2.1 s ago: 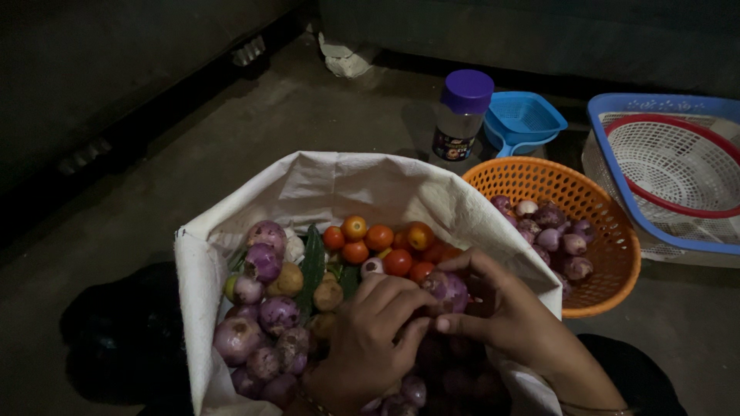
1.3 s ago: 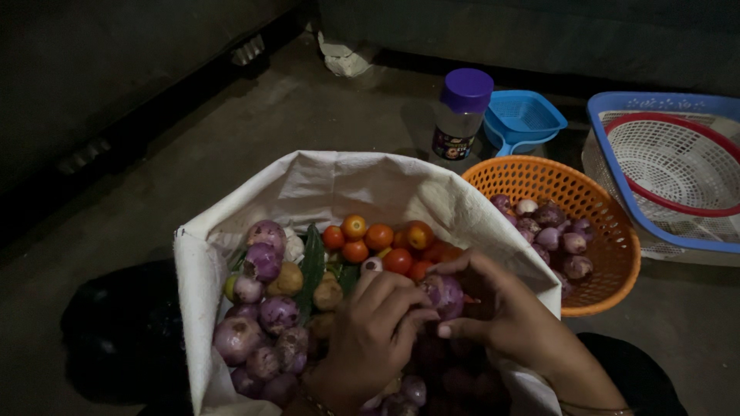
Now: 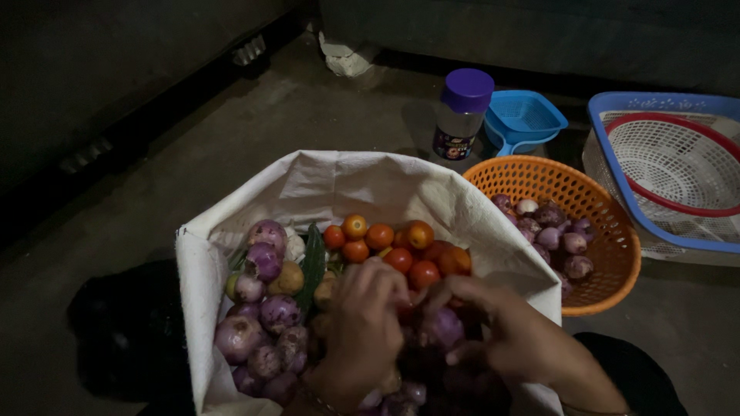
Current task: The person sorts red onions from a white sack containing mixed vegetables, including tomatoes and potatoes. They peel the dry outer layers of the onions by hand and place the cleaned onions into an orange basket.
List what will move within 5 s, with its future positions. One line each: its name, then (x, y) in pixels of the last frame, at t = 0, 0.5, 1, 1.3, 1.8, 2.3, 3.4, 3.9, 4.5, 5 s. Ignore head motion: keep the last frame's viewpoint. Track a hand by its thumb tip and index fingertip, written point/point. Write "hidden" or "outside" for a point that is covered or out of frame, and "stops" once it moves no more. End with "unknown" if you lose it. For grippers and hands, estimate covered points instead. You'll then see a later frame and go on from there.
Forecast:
large purple onion: (442, 328) (440, 311) (439, 310) (438, 312) (437, 314) (448, 287) (445, 288) (436, 302) (476, 258) (598, 257)
left hand: (387, 301)/(398, 296) (405, 307)/(425, 293) (414, 304)/(419, 287) (409, 289)/(408, 274) (411, 294)/(403, 284) (402, 301)/(403, 272) (432, 318)/(415, 307) (423, 305)/(418, 290) (407, 280)/(400, 279) (381, 305)/(402, 281)
right hand: (446, 364)/(429, 314) (441, 348)/(425, 286) (439, 348)/(426, 288) (439, 350)/(426, 289) (438, 352)/(422, 294) (457, 313)/(436, 264) (446, 318)/(438, 261) (431, 338)/(431, 276) (458, 284)/(489, 232) (614, 246)/(606, 241)

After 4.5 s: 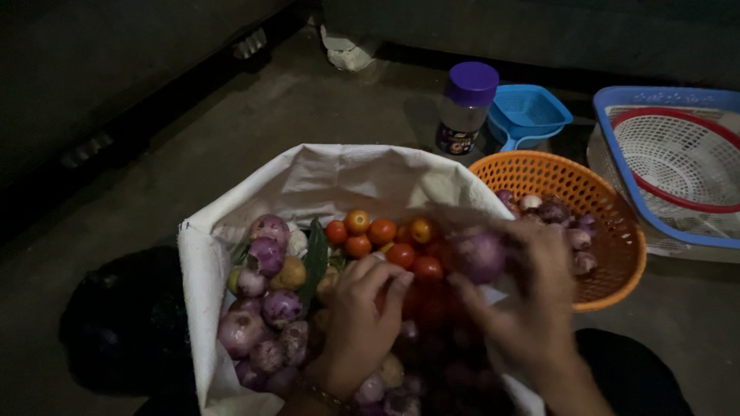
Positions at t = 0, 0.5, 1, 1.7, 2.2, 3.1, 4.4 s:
large purple onion: (479, 254) (601, 253) (587, 250) (557, 244) stops
small pinkish onion: hidden hidden hidden hidden (425, 286) (447, 284) (599, 223)
left hand: (408, 276)/(402, 275) (382, 301)/(404, 277) (411, 341)/(420, 335) (398, 356)/(409, 330) (429, 308)/(424, 262) (422, 298)/(418, 290) (432, 364)/(431, 305)
right hand: (460, 280)/(492, 227) (618, 243)/(610, 237) (606, 250)/(580, 237) (506, 246)/(485, 225) (436, 316)/(433, 268) (461, 284)/(438, 260) (592, 224)/(587, 209)

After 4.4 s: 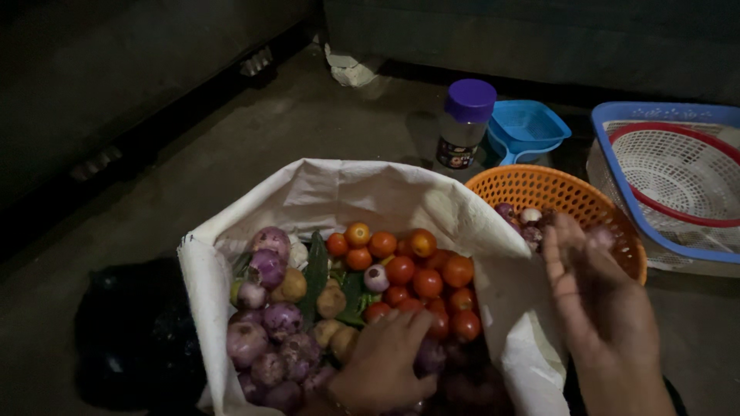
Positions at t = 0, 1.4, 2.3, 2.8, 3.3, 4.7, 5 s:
dark purple onion: (429, 356) (458, 315) (550, 225) hidden hidden hidden hidden
left hand: (434, 381)/(432, 321) (426, 323)/(432, 302) (432, 412)/(443, 384) (429, 412)/(452, 376) (443, 409)/(464, 352) (421, 313)/(423, 312) (405, 303)/(407, 306)
right hand: (592, 240)/(587, 224) (453, 351)/(454, 274) (577, 237)/(529, 226) (556, 245)/(518, 250) (544, 249)/(518, 248) (444, 361)/(432, 274) (444, 353)/(436, 273)

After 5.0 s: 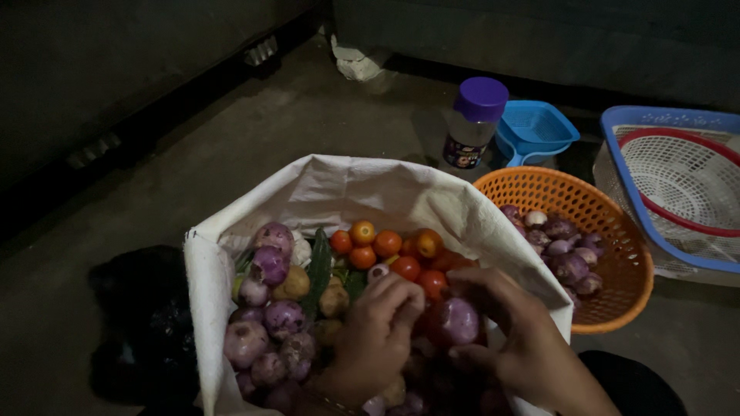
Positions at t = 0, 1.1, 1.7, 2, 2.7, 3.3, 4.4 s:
glossy purple onion: (458, 321) (459, 325) (459, 329) (457, 330) (460, 321) (457, 317) (591, 245)
left hand: (415, 305)/(416, 309) (418, 298)/(414, 305) (429, 319)/(429, 317) (414, 323)/(427, 319) (438, 319)/(433, 306) (428, 299)/(411, 317) (385, 283)/(386, 258)
right hand: (453, 359)/(448, 277) (452, 362)/(441, 291) (450, 361)/(443, 299) (451, 362)/(448, 279) (453, 356)/(445, 288) (450, 354)/(447, 285) (563, 262)/(609, 222)

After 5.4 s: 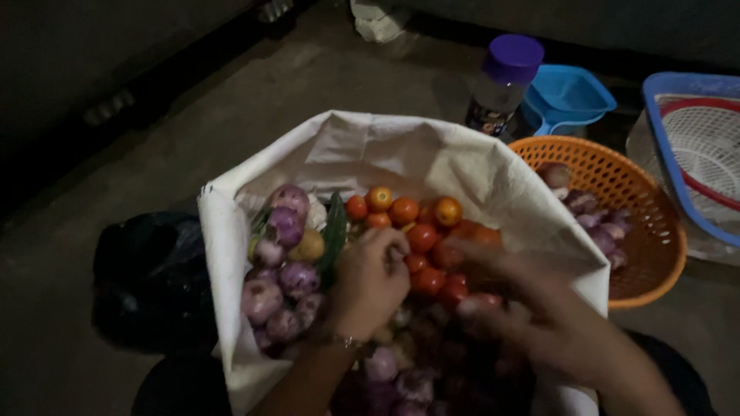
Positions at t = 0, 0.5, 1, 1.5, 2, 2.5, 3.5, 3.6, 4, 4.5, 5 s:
pale lilac onion: (380, 364) (380, 364) (380, 364) (380, 364) (380, 364) (380, 364) (449, 298) (457, 298) (672, 212) (623, 262) (621, 265)
left hand: (396, 258)/(402, 247) (383, 370)/(392, 330) (393, 353)/(405, 330) (384, 372)/(388, 344) (403, 387)/(394, 364) (410, 346)/(399, 335) (446, 326)/(435, 283) (453, 325)/(447, 291) (387, 234)/(393, 236) (360, 240)/(368, 235) (450, 347)/(458, 317)
right hand: (462, 306)/(444, 246) (453, 328)/(430, 272) (452, 323)/(430, 276) (454, 319)/(429, 272) (454, 320)/(430, 274) (452, 320)/(432, 280) (456, 333)/(445, 275) (452, 333)/(444, 272) (627, 231)/(684, 208) (607, 280)/(639, 261) (613, 254)/(646, 237)

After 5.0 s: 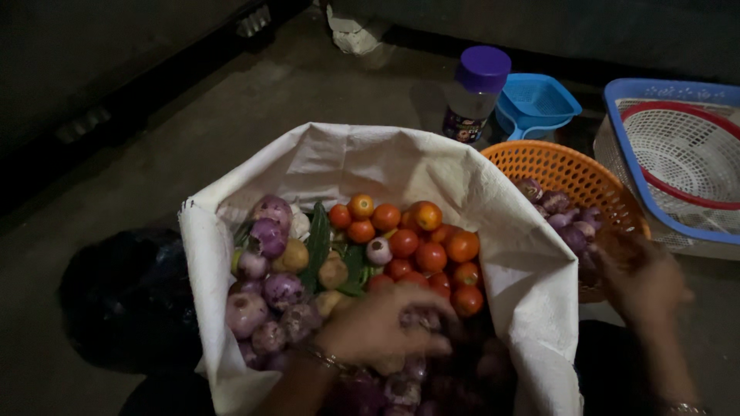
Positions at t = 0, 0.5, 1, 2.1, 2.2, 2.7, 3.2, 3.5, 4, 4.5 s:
purple onion with dry skin: hidden hidden (435, 326) (452, 304) (451, 304) (453, 294) (457, 289) (620, 216) (602, 245) (615, 239)
left hand: (438, 348)/(445, 318) outside/(480, 366) (436, 347)/(408, 297) (431, 299)/(431, 290) (429, 299)/(427, 291) (413, 285)/(412, 281) (411, 278)/(411, 265) (414, 277)/(409, 269) (411, 283)/(406, 274) (413, 285)/(408, 275)
right hand: (591, 253)/(620, 236) (473, 284)/(459, 247) (471, 303)/(442, 271) (443, 339)/(443, 241) (444, 340)/(445, 238) (452, 330)/(451, 239) (470, 330)/(462, 251) (646, 249)/(629, 202) (594, 251)/(613, 236) (596, 251)/(640, 219)

